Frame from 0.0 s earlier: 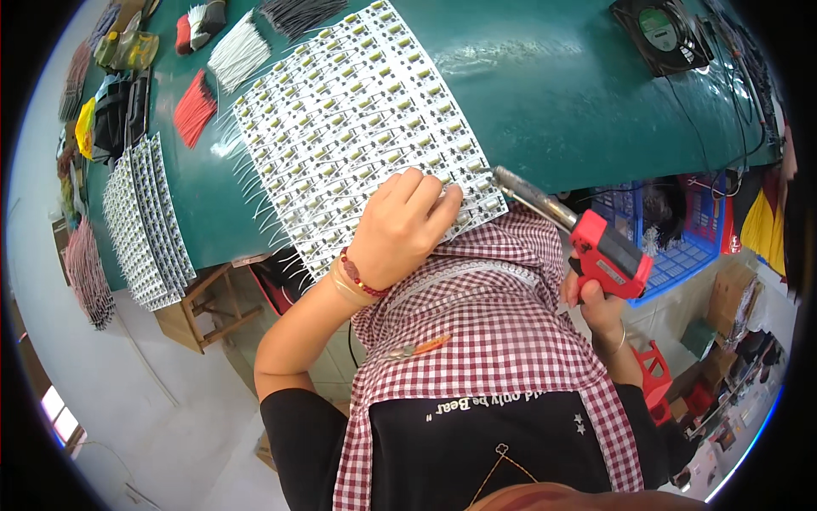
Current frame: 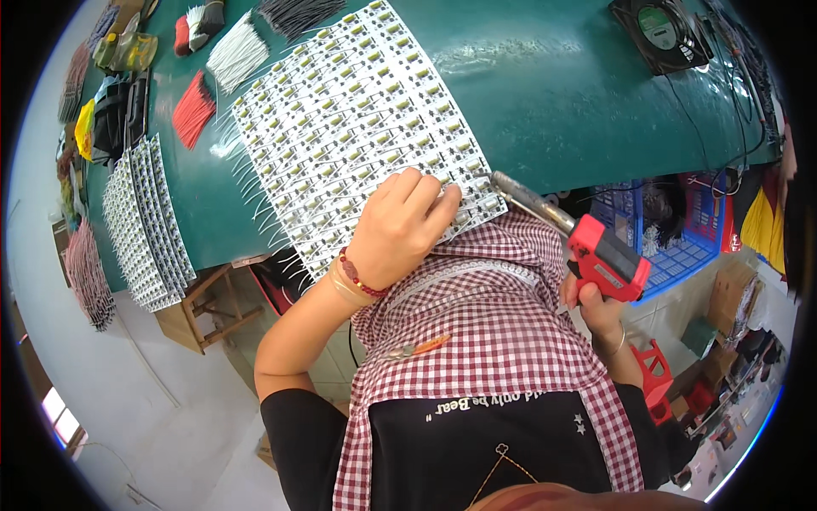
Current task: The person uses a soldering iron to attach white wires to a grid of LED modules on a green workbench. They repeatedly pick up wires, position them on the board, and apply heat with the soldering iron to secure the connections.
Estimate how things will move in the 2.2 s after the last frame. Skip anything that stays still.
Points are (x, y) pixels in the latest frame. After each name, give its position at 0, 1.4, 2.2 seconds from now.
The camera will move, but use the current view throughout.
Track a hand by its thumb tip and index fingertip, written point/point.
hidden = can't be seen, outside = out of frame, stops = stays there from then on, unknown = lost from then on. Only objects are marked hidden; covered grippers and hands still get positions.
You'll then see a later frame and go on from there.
red and black soldering gun: (587, 243) (577, 261) (585, 253)
right hand: (584, 286)/(568, 281) (555, 304)/(560, 287) (559, 298)/(561, 288)

